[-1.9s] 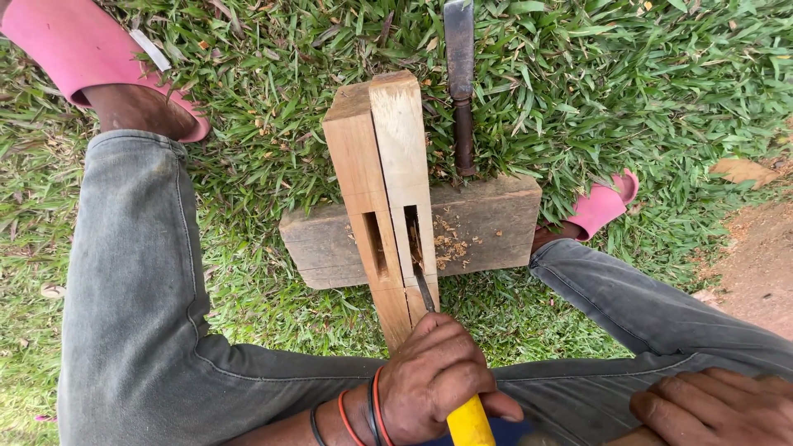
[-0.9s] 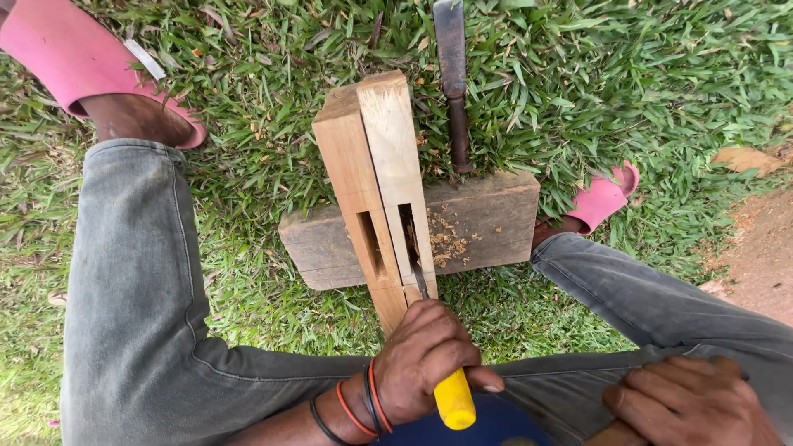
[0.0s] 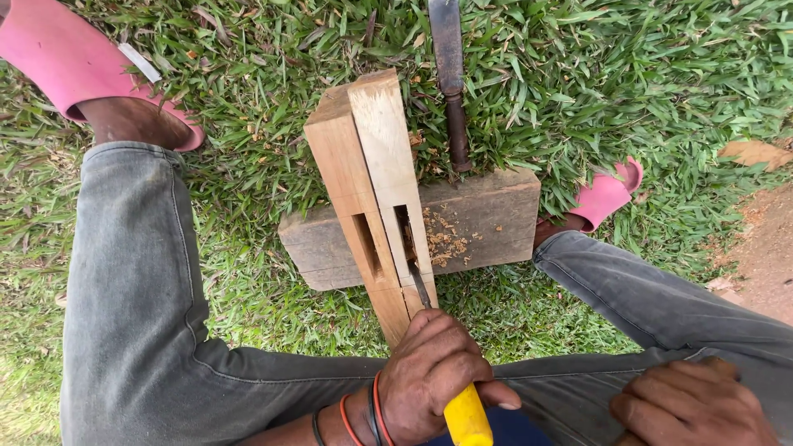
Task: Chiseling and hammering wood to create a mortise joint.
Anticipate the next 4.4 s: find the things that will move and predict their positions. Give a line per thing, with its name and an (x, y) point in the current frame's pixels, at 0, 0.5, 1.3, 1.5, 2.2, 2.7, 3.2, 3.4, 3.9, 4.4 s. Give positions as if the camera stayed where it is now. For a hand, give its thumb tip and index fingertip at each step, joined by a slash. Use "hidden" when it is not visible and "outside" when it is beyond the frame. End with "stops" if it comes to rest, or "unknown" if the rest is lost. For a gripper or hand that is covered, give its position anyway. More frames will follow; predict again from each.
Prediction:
yellow-handled chisel: (463, 404) (464, 400) (460, 391) (454, 388) (441, 362) (453, 437) (465, 414) (463, 394) (443, 417) (466, 443)
claw hammer: (629, 441) (617, 437) (613, 438) (574, 426) (527, 391) (602, 442) (626, 443) (564, 429) (575, 439) (618, 423)
left hand: (506, 400)/(482, 373) (504, 397)/(483, 368) (505, 389)/(482, 362) (501, 382)/(479, 357) (475, 356)/(465, 335) (494, 439)/(494, 416) (500, 407)/(499, 383) (499, 379)/(495, 365) (474, 412)/(465, 388) (492, 445)/(482, 425)
right hand: (641, 430)/(619, 380) (620, 427)/(611, 385) (608, 424)/(606, 391) (600, 429)/(600, 386) (547, 425)/(573, 378) (611, 444)/(605, 404) outside/(626, 407) (629, 436)/(621, 397) (604, 439)/(604, 402) outside/(618, 422)

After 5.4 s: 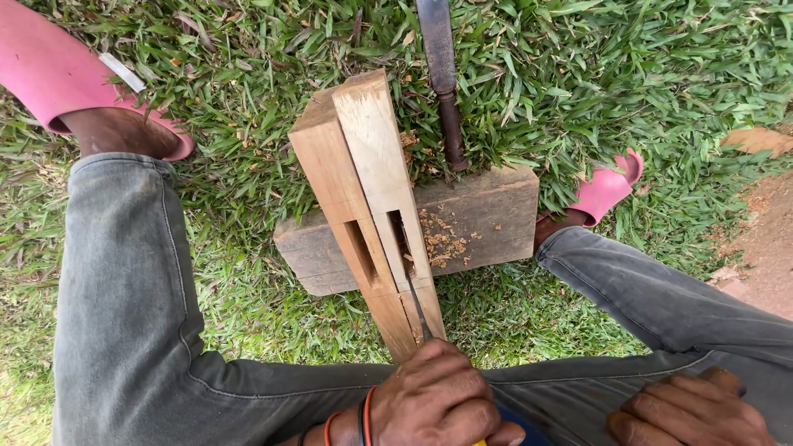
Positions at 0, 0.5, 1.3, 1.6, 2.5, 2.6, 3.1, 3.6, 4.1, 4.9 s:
yellow-handled chisel: (424, 328) (463, 431) (452, 412) (423, 335) (460, 420) (464, 427) (458, 414) (446, 386) (422, 320) (451, 391)
claw hammer: (719, 380) (614, 444) (552, 429) (718, 384) (570, 445) outside outside (529, 415) (537, 417) (548, 421)
left hand: (520, 438)/(473, 421) (514, 413)/(475, 406) (493, 397)/(468, 385) (511, 444)/(471, 434) (506, 399)/(480, 407) (503, 397)/(479, 404) (497, 383)/(471, 388) (489, 382)/(466, 373) (510, 437)/(461, 421) (491, 386)/(463, 376)
right hand: (625, 445)/(623, 419) (622, 444)/(622, 409) (602, 434)/(604, 390) (618, 445)/(618, 420) outside/(609, 413) outside/(604, 403) outside/(598, 402) outside/(589, 398) (615, 436)/(615, 413) (604, 442)/(604, 391)

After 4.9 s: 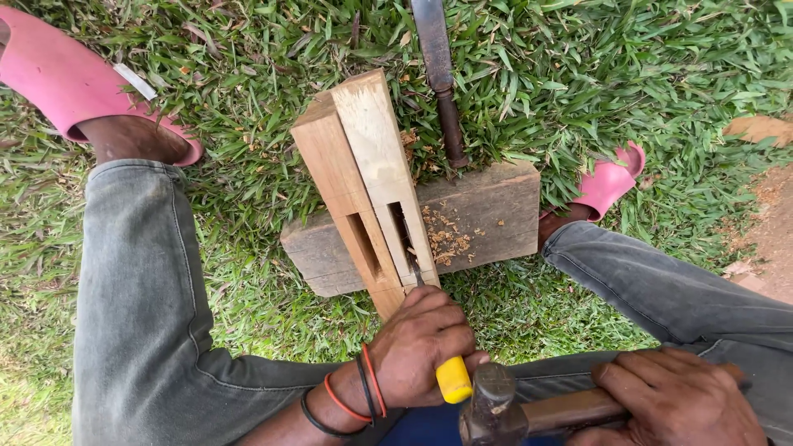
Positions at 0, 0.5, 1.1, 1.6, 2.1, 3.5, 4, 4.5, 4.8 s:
yellow-handled chisel: (451, 373) (458, 411) (443, 397) (457, 394) (453, 387) (447, 377) (442, 361) (437, 355) (405, 304)
claw hammer: (551, 413) (569, 421) (592, 432) (591, 434) (589, 436) (562, 441) (527, 421) (501, 394) (513, 369)
left hand: (490, 368)/(462, 358) (504, 399)/(464, 395) (488, 380)/(454, 377) (488, 421)/(493, 395) (480, 377)/(468, 351) (475, 358)/(463, 338) (458, 354)/(460, 333) (447, 349)/(457, 327) (411, 308)/(440, 306)
right hand: (608, 433)/(606, 382) (624, 437)/(618, 408) (623, 431)/(604, 390) (640, 440)/(637, 421) (633, 443)/(624, 399) outside/(583, 392) outside/(569, 389) (506, 427)/(550, 380) (519, 413)/(545, 373)

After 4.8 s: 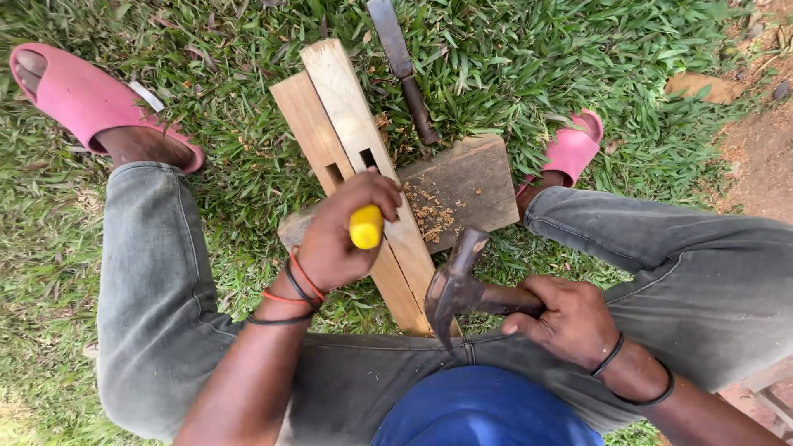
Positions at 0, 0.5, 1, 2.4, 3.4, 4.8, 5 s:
yellow-handled chisel: (365, 227) (367, 238) (386, 242) (175, 330) (316, 296) hidden outside
claw hammer: (489, 297) (524, 252) (469, 283) (522, 213) (518, 218) (567, 375) (516, 362)
left hand: (375, 237)/(391, 219) (404, 248)/(384, 241) (422, 255)/(410, 242) (255, 308)/(227, 319) (377, 311)/(368, 290) unknown
right hand: (499, 331)/(521, 298) (525, 308)/(550, 269) (491, 323)/(518, 280) (511, 245)/(541, 215) (504, 245)/(535, 214) (586, 441)/(592, 429) (526, 420)/(530, 412)

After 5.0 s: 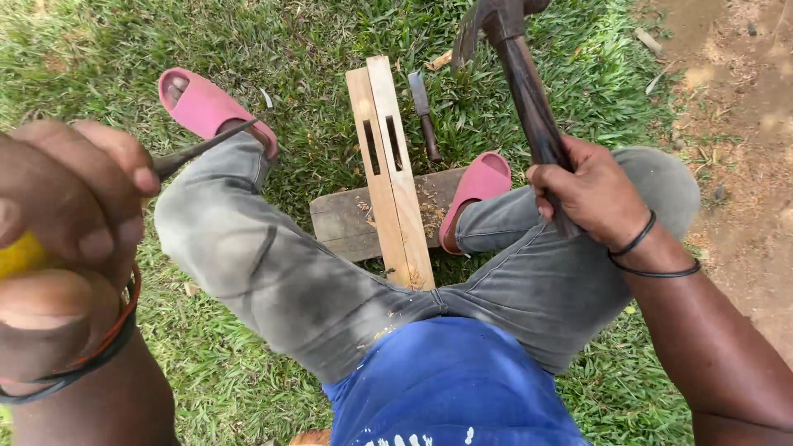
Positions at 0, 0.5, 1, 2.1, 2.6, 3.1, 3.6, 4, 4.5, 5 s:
yellow-handled chisel: (159, 168) (223, 170) (400, 237) (414, 208) (409, 200) (406, 196) (405, 193) (401, 190) (401, 191) (406, 195)
claw hammer: (527, 97) (600, 50) (593, 125) hidden hidden hidden hidden (540, 271) (519, 266) (542, 260)
left hand: (6, 295)/(70, 226) (308, 189)/(283, 158) (424, 239)/(403, 230) (439, 198)/(418, 200) (437, 189)/(416, 192) (435, 185)/(413, 188) (435, 181)/(413, 184) (432, 178)/(410, 183) (432, 179)/(407, 183) (437, 184)/(412, 187)
right hand: (532, 174)/(534, 176) (569, 123)/(570, 111) (566, 129)/(581, 134) unknown

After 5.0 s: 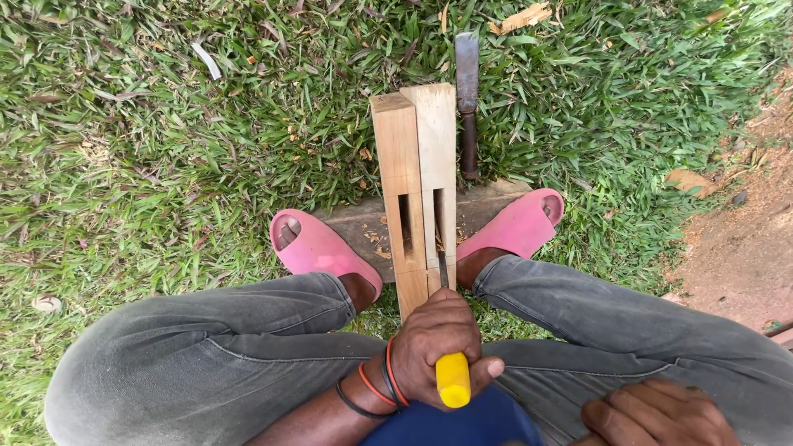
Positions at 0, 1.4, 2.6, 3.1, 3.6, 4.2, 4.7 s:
yellow-handled chisel: (452, 372) (467, 370) (472, 368) (475, 386) (457, 361) stops
claw hammer: (582, 442) (559, 433) (565, 427) (586, 428) (548, 412) (536, 405) (563, 444)
left hand: (500, 368)/(463, 363) (499, 372)/(473, 359) (509, 358)/(499, 348) (516, 387)/(488, 376) (491, 352)/(467, 352) (486, 351)/(465, 348) (490, 345)/(466, 344)
right hand: (603, 438)/(598, 397) (586, 428)/(587, 411) (590, 431)/(584, 395) (590, 414)/(589, 393) (617, 427)/(612, 410) (573, 435)/(586, 405) (568, 439)/(578, 397)

